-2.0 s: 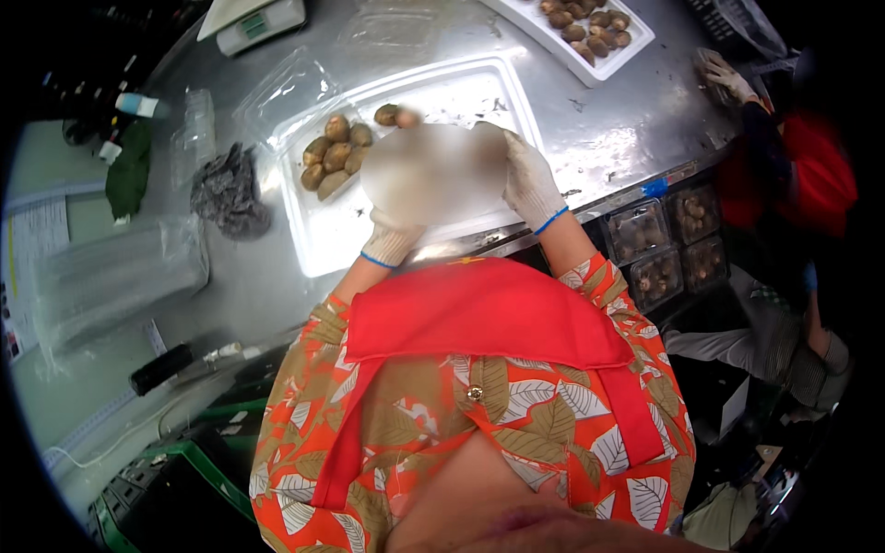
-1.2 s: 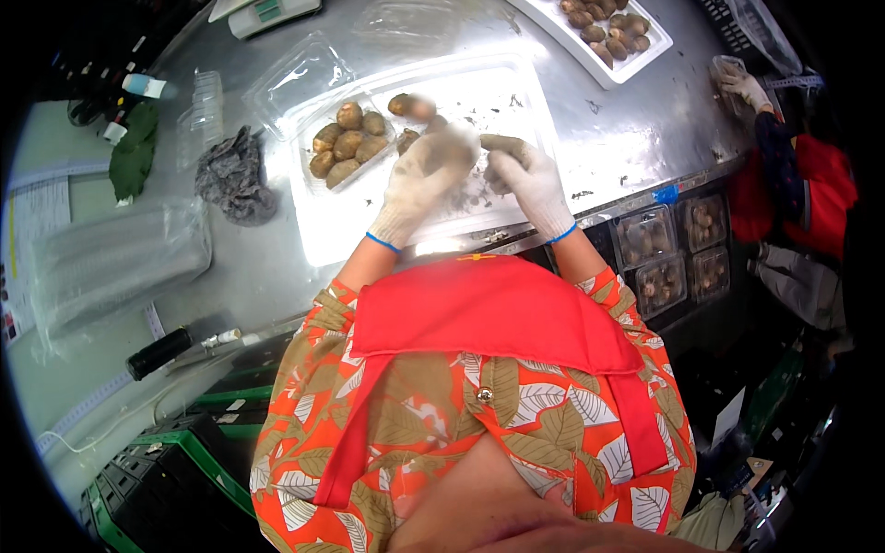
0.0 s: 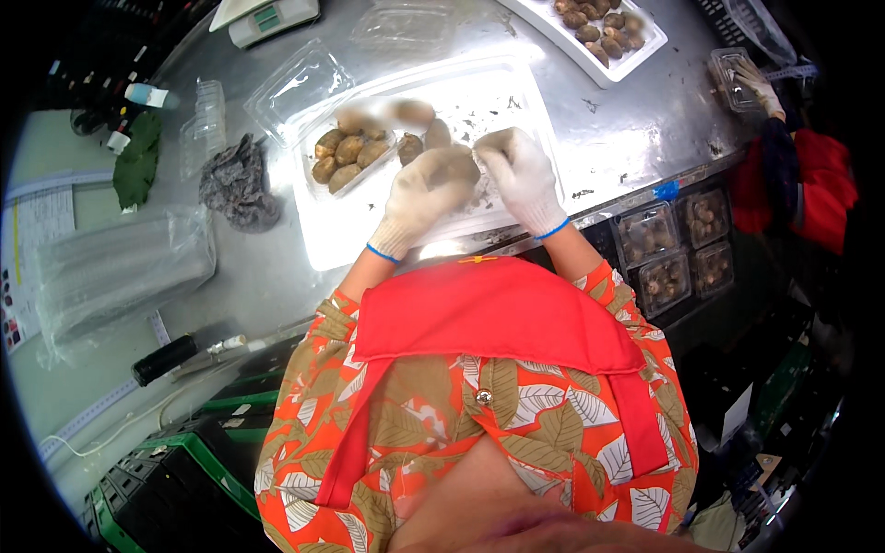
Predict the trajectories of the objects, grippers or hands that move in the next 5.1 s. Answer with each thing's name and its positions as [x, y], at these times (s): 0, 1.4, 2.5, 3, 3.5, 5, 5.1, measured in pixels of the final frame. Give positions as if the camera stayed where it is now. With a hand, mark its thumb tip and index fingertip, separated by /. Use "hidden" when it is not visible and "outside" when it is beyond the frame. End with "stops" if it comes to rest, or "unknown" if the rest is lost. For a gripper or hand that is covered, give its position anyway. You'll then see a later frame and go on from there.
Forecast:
left hand: [467, 184]/[465, 153] [451, 170]/[463, 182] [457, 169]/[464, 157] [463, 173]/[469, 159] [452, 173]/[464, 151] [458, 181]/[468, 154] [458, 178]/[467, 152]
right hand: [482, 153]/[483, 147] [466, 189]/[464, 145] [467, 186]/[472, 147] [477, 178]/[476, 160] [496, 160]/[498, 167] [462, 190]/[470, 145] [458, 191]/[469, 143]

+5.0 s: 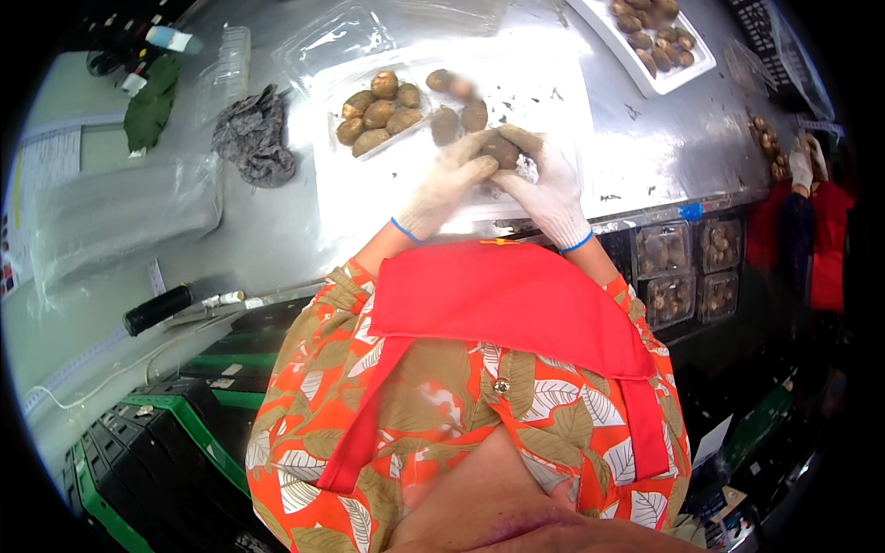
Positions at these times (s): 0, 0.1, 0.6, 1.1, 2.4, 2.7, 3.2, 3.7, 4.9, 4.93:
dark round taro root: [501, 151] [501, 152] [523, 149] [518, 156] [533, 151] [515, 138] [503, 142] [508, 141] stops
brown taro root with pale tip: [384, 84] [384, 84] [384, 84] [383, 82] [409, 79] [459, 103] [468, 119] [479, 123] [383, 86] [383, 86]
left hand: [490, 163]/[503, 136] [491, 160]/[502, 134] [453, 156]/[457, 151] [391, 100]/[380, 74] [411, 94]/[404, 57] [447, 103]/[457, 74] [460, 117]/[473, 97] [461, 136]/[484, 100] [363, 101]/[358, 89] [366, 102]/[362, 89]
right hand: [493, 173]/[506, 128] [488, 173]/[506, 125] [508, 166]/[522, 127] [505, 169]/[518, 138] [525, 158]/[531, 129] [502, 138]/[498, 112] [482, 147]/[486, 111] [487, 139]/[490, 111] [501, 156]/[507, 113] [502, 155]/[508, 112]

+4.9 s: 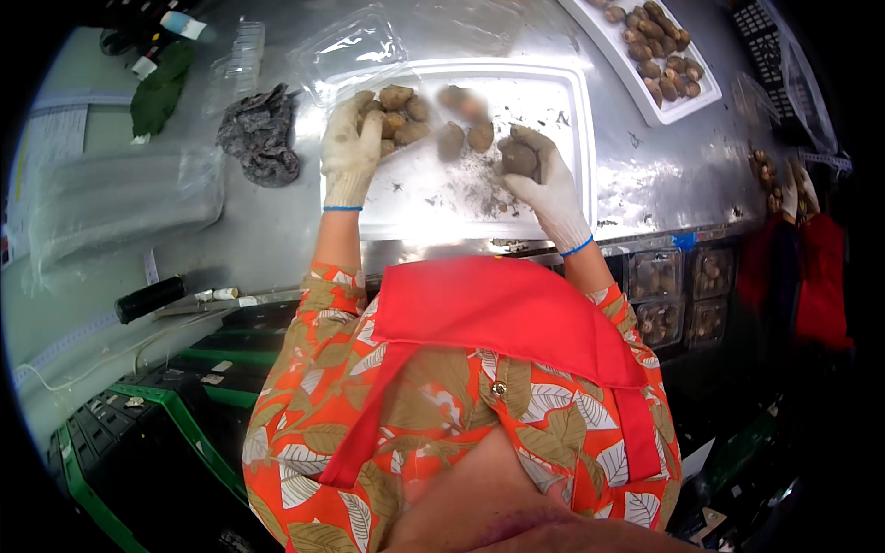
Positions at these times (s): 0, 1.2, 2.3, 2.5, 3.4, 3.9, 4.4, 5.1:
dark round taro root: [519, 159] [554, 145] hidden hidden hidden hidden hidden hidden
taro root with pinkish tip: [472, 105] [472, 105] [472, 105] [472, 105] [489, 98] [507, 119] [478, 133] [480, 146]
left hand: [376, 111]/[373, 97] [477, 158]/[479, 164] [453, 187]/[444, 188] [452, 187]/[444, 189] [451, 178]/[453, 169] [485, 146]/[474, 104] [480, 148]/[478, 121] [482, 142]/[482, 132]
right hand: [505, 176]/[514, 133] [581, 137]/[530, 121] unknown

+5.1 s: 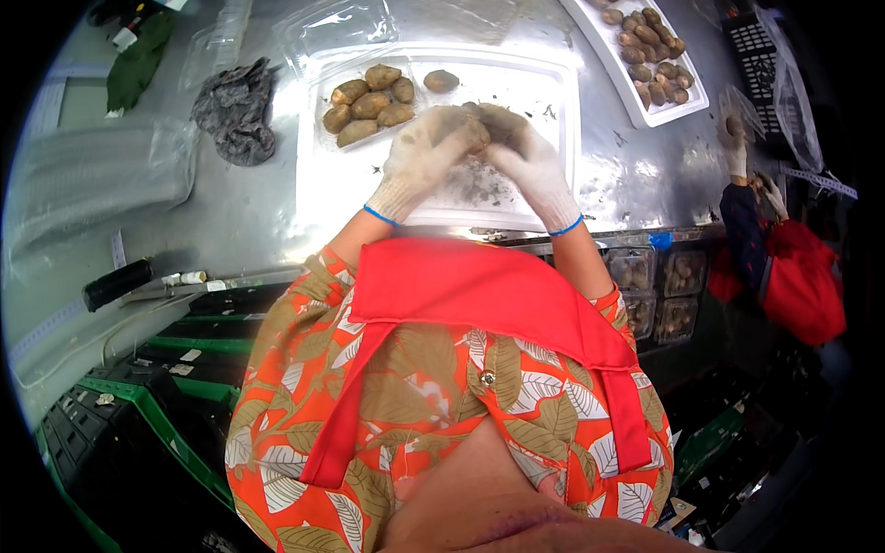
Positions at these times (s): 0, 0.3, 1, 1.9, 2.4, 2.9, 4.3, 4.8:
taro root with pinkish tip: [472, 133] [481, 136] [473, 130] [334, 102] [370, 105] hidden [369, 110] [369, 110]
oval brown taro root: [466, 121] [466, 121] [466, 121] [466, 121] [464, 123] [506, 112] [499, 135] [499, 152]
left hand: [470, 129]/[470, 119] [443, 119]/[451, 112] [466, 142]/[463, 117] [339, 109]/[323, 94] [364, 113]/[356, 101] [379, 114]/[383, 104] [477, 145]/[471, 111] [481, 156]/[484, 130]
right hand: [485, 145]/[484, 115] [494, 135]/[475, 117] [492, 136]/[481, 112] [488, 130]/[493, 108] [461, 136]/[466, 96] [538, 97]/[486, 93] [498, 153]/[498, 112] [493, 168]/[498, 131]

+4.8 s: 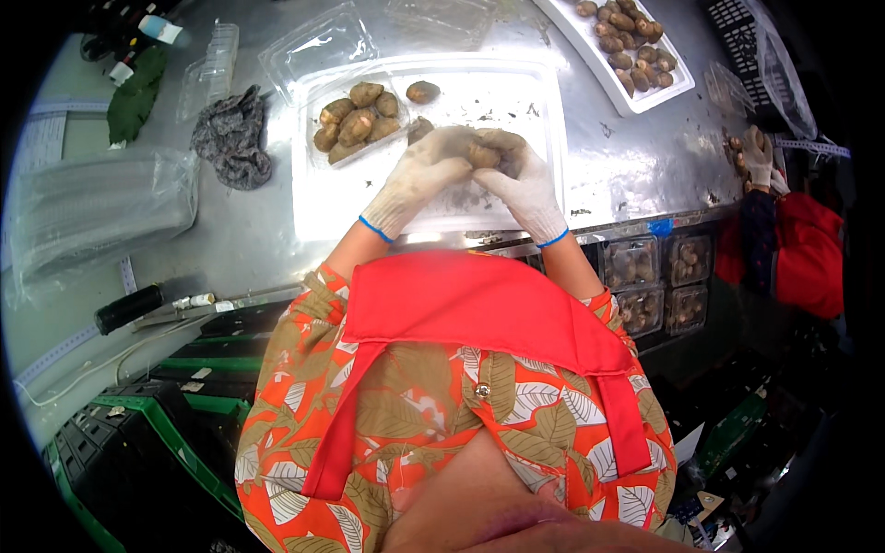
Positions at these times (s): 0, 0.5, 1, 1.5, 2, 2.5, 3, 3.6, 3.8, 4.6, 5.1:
oval brown taro root: [483, 155] [478, 158] [488, 152] [483, 155] [487, 158] [491, 159] [481, 163] [492, 161] [493, 162] [470, 170] [484, 161]
left hand: [465, 161]/[468, 136] [463, 166]/[469, 149] [465, 173]/[467, 140] [469, 161]/[469, 140] [460, 152]/[469, 147] [462, 158]/[470, 145] [460, 172]/[468, 160] [476, 173]/[474, 151] [475, 168]/[469, 160] [464, 176]/[466, 165] [449, 172]/[460, 155]
right hand: [478, 172]/[481, 136] [480, 170]/[483, 138] [509, 148]/[490, 140] [491, 157]/[485, 145] [504, 161]/[494, 144] [500, 169]/[503, 144] [496, 170]/[497, 146] [514, 157]/[493, 156] [514, 155]/[492, 149] [479, 186]/[478, 155] [508, 159]/[484, 149]

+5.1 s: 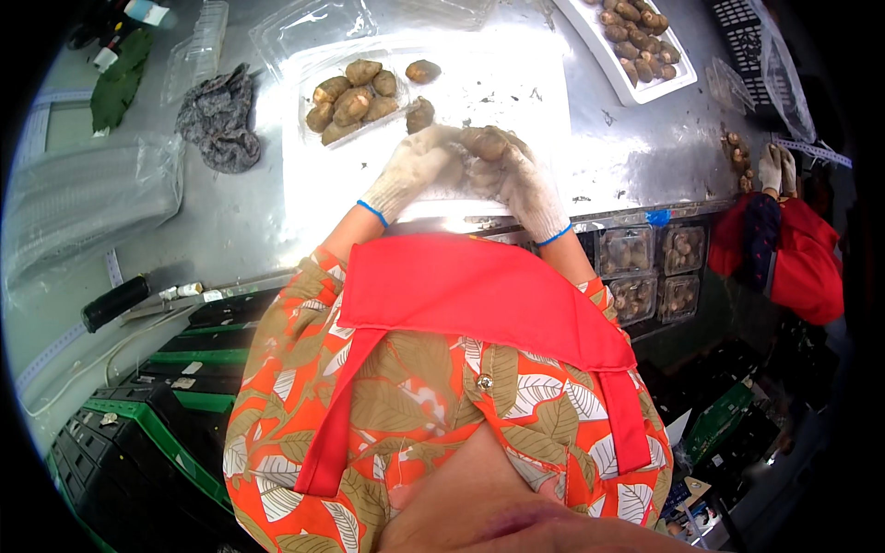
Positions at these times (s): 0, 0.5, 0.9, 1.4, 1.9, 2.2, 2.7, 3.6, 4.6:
oval brown taro root: [485, 144] [479, 145] [328, 95] [323, 89] [335, 88] stops
dark rough taro root: [419, 115] [419, 115] [419, 115] [419, 115] [420, 111] [463, 115] [479, 133] [481, 127] [471, 156]
left hand: [449, 154]/[459, 137] [464, 160]/[472, 121] [339, 106]/[340, 89] [303, 93]/[308, 88] [327, 108]/[318, 89] [384, 120]/[390, 114] [467, 150]/[471, 104] [445, 123]/[449, 113] [469, 171]/[477, 141]
right hand: [511, 143]/[485, 131] [510, 137]/[480, 142] [489, 148]/[470, 149] [481, 158]/[469, 151] [410, 131]/[428, 100] [470, 112]/[462, 94] [497, 117]/[477, 120] [510, 129]/[469, 127] [485, 137]/[482, 135]

